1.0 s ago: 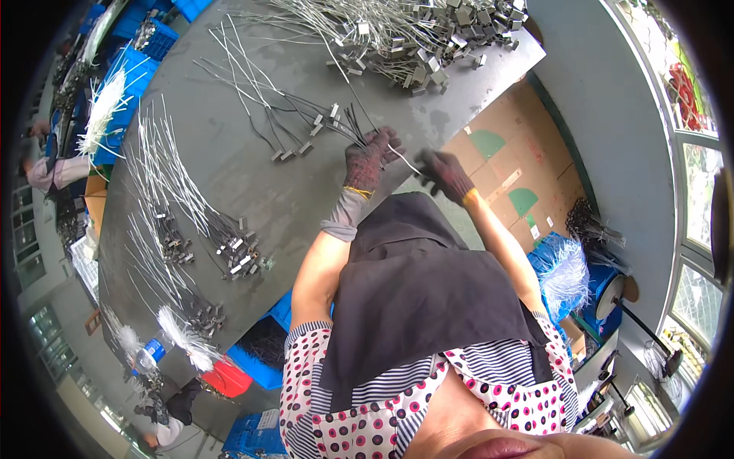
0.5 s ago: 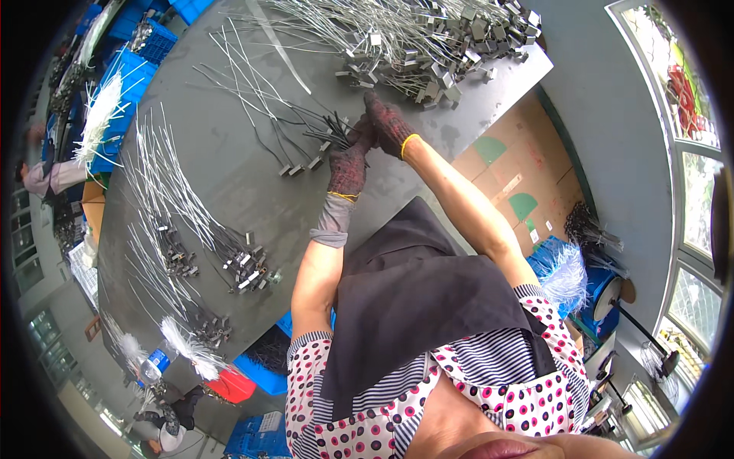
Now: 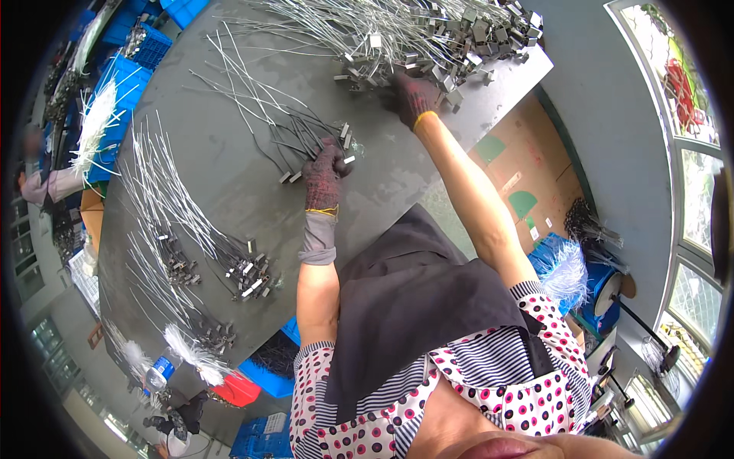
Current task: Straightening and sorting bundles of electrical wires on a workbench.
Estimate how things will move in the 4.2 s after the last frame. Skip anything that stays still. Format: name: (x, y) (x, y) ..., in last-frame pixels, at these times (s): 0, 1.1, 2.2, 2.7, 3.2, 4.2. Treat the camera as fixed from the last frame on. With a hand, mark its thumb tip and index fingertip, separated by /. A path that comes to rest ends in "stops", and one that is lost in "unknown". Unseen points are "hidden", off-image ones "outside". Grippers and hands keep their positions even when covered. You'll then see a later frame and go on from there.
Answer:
bunch of short black sleeves: (307, 140) (319, 119) (324, 125) (307, 123) (326, 115) (325, 129)
white wire with gray block: hidden (423, 177) (286, 116) hidden hidden hidden
left hand: (332, 141)/(340, 142) (353, 111)/(359, 107) (359, 125)/(365, 128) (336, 119)/(340, 121) (348, 118)/(354, 123) (339, 136)/(336, 147)
right hand: (390, 81)/(389, 82) (483, 269)/(481, 264) (363, 92)/(355, 108) (356, 118)/(356, 123) (338, 141)/(343, 107) (363, 100)/(372, 96)

